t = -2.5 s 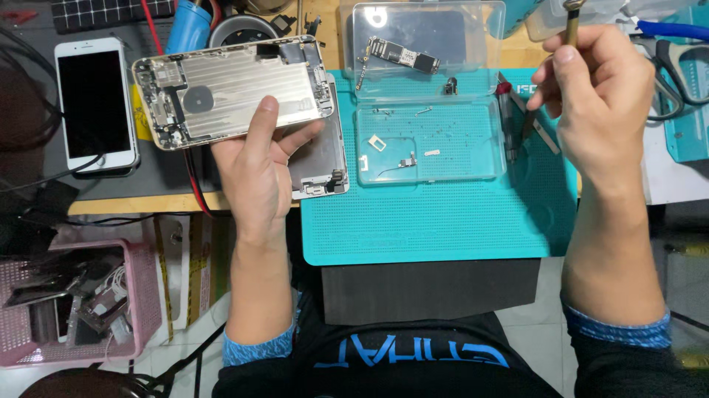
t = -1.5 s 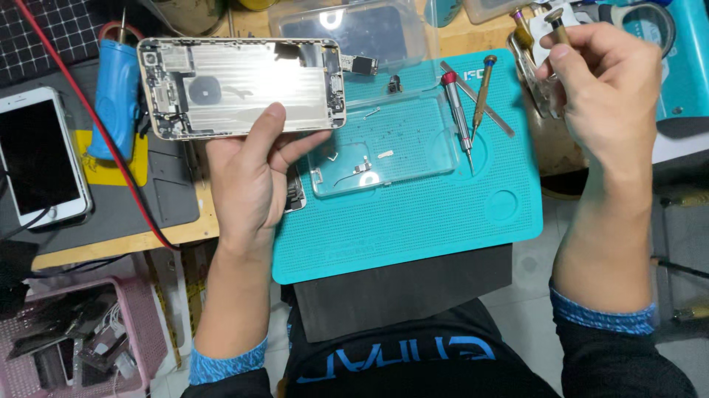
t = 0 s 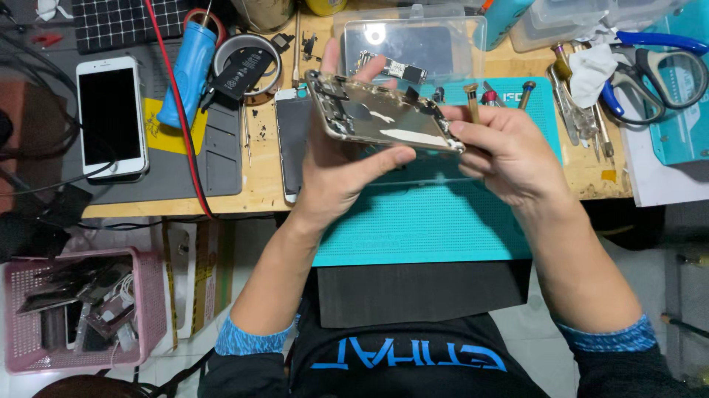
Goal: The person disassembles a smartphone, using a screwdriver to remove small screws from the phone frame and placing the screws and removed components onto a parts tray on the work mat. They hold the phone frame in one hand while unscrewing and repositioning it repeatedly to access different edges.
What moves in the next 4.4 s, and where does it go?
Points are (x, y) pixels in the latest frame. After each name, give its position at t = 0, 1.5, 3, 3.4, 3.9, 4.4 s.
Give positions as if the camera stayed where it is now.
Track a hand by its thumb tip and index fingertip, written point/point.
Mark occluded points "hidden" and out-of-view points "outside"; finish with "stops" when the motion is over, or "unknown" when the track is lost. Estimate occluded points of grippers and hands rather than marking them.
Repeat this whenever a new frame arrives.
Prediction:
gold phone back housing: (383, 113) (267, 105) (287, 110) (278, 110) stops
brass precision screwdriver: (474, 108) (409, 153) (468, 109) (418, 146) (399, 155) (420, 138)
small antenna flex with thin wire: hidden (394, 169) (442, 118) (407, 157) (395, 164) hidden
left hand: (408, 157)/(336, 53) (269, 118)/(276, 96) (297, 123)/(302, 100) (291, 123)/(294, 102) (293, 127)/(300, 113) (290, 128)/(301, 118)
right hand: (459, 125)/(442, 118) (404, 173)/(401, 154) (439, 132)/(442, 113) (403, 169)/(402, 159) (393, 173)/(388, 158) (406, 153)/(402, 140)

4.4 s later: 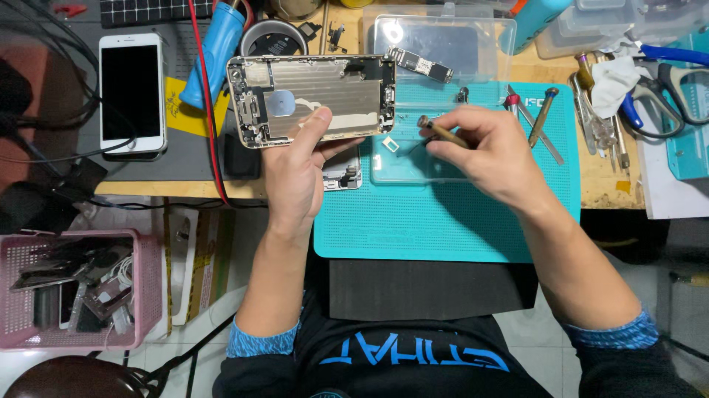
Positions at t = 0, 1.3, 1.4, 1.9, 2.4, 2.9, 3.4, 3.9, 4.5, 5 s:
gold phone back housing: (312, 99) (345, 114) (347, 115) (351, 118) (356, 120) (360, 122) (361, 123) (354, 128) (363, 113) (362, 95)
brass precision screwdriver: (446, 135) (474, 108) (471, 109) (467, 109) (491, 99) (491, 112) (488, 118) (480, 117) (487, 123) (499, 115)
small antenna flex with thin wire: hidden (440, 125) (439, 125) (438, 124) (454, 117) (451, 129) (438, 140) (432, 138) (438, 146) (443, 140)
left hand: (321, 115)/(331, 106) (349, 130)/(362, 121) (350, 131)/(362, 120) (356, 135)/(370, 120) (359, 137)/(372, 125) (362, 138)/(377, 128) (363, 138)/(377, 125) (397, 148)/(394, 118) (408, 154)/(425, 153) (409, 154)/(419, 160)
right hand: (431, 149)/(427, 135) (450, 128)/(456, 125) (448, 131)/(454, 127) (446, 128)/(449, 127) (463, 117)/(465, 117) (459, 133)/(460, 116) (448, 143)/(456, 131) (449, 140)/(447, 121) (450, 144)/(455, 132) (466, 140)/(476, 125)

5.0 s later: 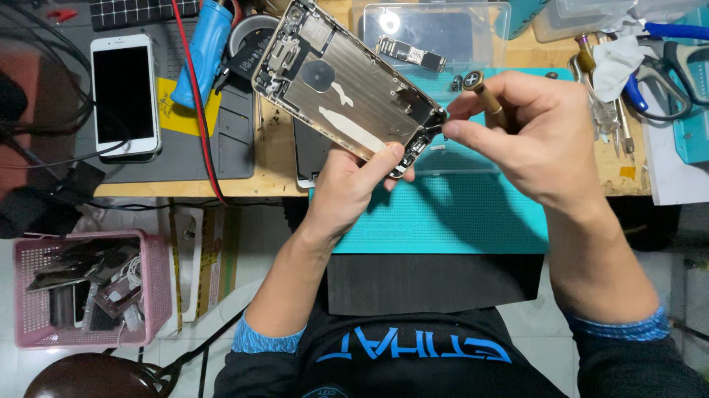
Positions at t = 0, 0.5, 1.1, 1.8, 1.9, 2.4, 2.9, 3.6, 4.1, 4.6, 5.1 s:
gold phone back housing: (348, 88) (338, 99) (358, 96) (361, 92) (362, 92) (359, 91) (362, 91) (298, 78) (265, 86) (238, 77) (266, 66)
brass precision screwdriver: (489, 103) (474, 114) (448, 123) (436, 133) (436, 133) (434, 135) (432, 136) (469, 116) (477, 71) outside (436, 45)
small antenna flex with thin wire: (432, 132) (426, 132) (411, 160) (396, 166) (396, 166) (390, 167) (388, 168) (432, 144) (411, 155) stops
left hand: (399, 147)/(409, 152) (395, 148)/(408, 150) (371, 155)/(412, 120) (307, 118)/(411, 79) (309, 117)/(411, 79) (314, 114)/(410, 82) (320, 115)/(410, 83) (361, 100)/(349, 71) (326, 97)/(311, 75) (289, 99)/(267, 75) (301, 90)/(293, 69)
right hand: (455, 130)/(466, 114) (441, 134)/(444, 118) (424, 154)/(430, 138) (408, 162)/(414, 154) (406, 161)/(413, 150) (402, 161)/(408, 151) (400, 161)/(404, 150) (447, 137)/(453, 123) (463, 82)/(465, 68) outside (428, 64)/(442, 45)

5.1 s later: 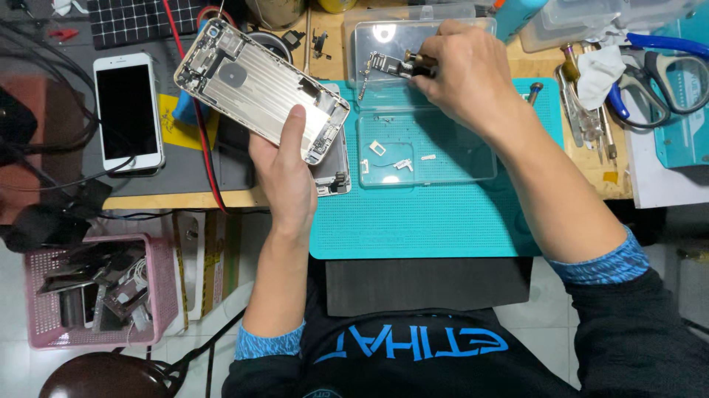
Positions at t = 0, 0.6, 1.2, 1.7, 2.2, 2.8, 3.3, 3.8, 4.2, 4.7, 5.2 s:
gold phone back housing: (263, 91) (307, 113) (323, 106) (337, 124) (360, 181) (365, 163) stops
brass precision screwdriver: (424, 62) (458, 86) (432, 67) (424, 73) (476, 92) (428, 138) (423, 145) (422, 152) (420, 153) (411, 160) (408, 157)
phone logic board: (397, 66) (397, 66) (402, 74) (401, 75) (440, 100) (387, 160) (382, 158) (381, 162) (380, 160) (375, 162) (372, 164)
left hand: (296, 112)/(288, 91) (338, 143)/(338, 133) (334, 119)/(338, 112) (350, 136)/(340, 117) (318, 139)/(332, 146) (326, 129)/(341, 120) (342, 137)/(337, 102) stops
right hand: (417, 80)/(429, 62) (452, 104)/(448, 78) (413, 88)/(424, 54) (412, 85)/(427, 63) (456, 100)/(477, 92) (402, 147)/(426, 139) (401, 147)/(420, 138) (401, 152)/(418, 143) (397, 154)/(418, 147) (388, 163)/(406, 151) (388, 160)/(403, 147)

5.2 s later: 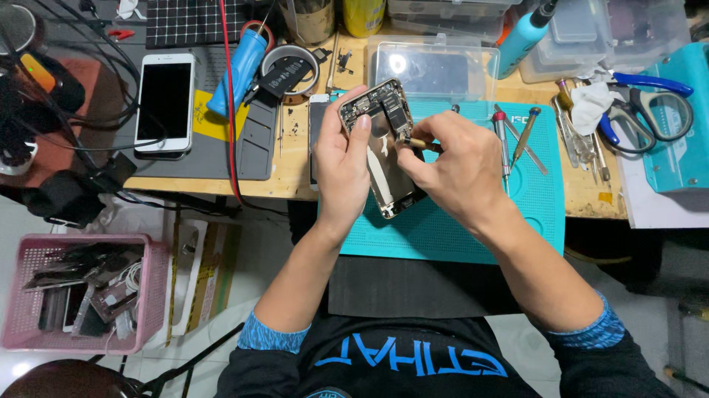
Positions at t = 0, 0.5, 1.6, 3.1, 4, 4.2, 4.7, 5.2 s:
gold phone back housing: (382, 148) (381, 149) (382, 152) (383, 148) (384, 152) (383, 153) (384, 156) (383, 163)
brass precision screwdriver: (422, 144) (418, 146) (415, 147) (429, 159) (428, 162) (425, 163) (423, 166) (420, 158)
phone logic board: (398, 118) (395, 120) (397, 123) (409, 124) (408, 129) (407, 131) (408, 134) (413, 128)
right hand: (404, 146)/(418, 134) (398, 146)/(415, 137) (401, 147)/(421, 143) (412, 158)/(430, 148) (412, 161)/(430, 152) (412, 162)/(431, 154) (411, 167)/(434, 156) (407, 154)/(432, 147)

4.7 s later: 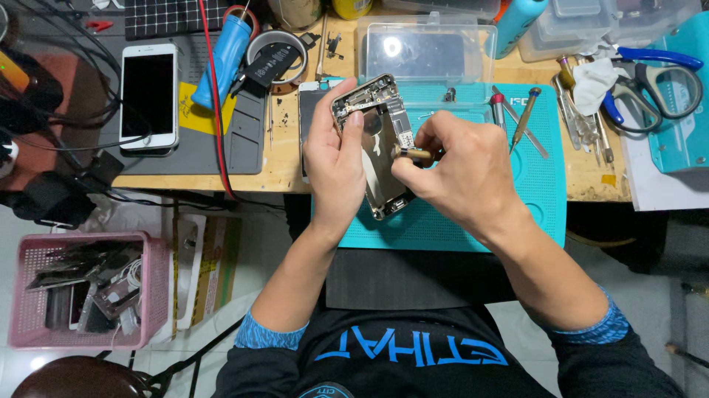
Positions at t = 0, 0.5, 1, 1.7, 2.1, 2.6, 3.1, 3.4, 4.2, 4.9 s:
gold phone back housing: (376, 146) (376, 153) (392, 164) (400, 162) (398, 163) (395, 162) (395, 170) (390, 168) (396, 171) (399, 170)
brass precision screwdriver: (417, 155) (413, 147) (470, 130) (482, 103) (476, 107) (468, 106) (453, 92) (429, 79) (423, 70) (429, 66)
phone logic board: (400, 122) (405, 115) (462, 110) (455, 92) stops
left hand: (358, 115)/(352, 80) (360, 117)/(358, 85) (374, 119)/(383, 98) (392, 118)/(399, 121) (392, 119)/(396, 125) (388, 120)/(394, 117) (387, 122)/(395, 114) (384, 125)/(389, 112) (387, 132)/(395, 115) (390, 131)/(396, 112)
right hand: (404, 156)/(427, 145) (400, 143)/(426, 135) (464, 132)/(483, 131) (455, 106)/(495, 76) (453, 111)/(489, 86) (443, 104)/(470, 88) (426, 98)/(440, 53) (412, 86)/(423, 38) (409, 89)/(414, 24) (409, 87)/(429, 14)

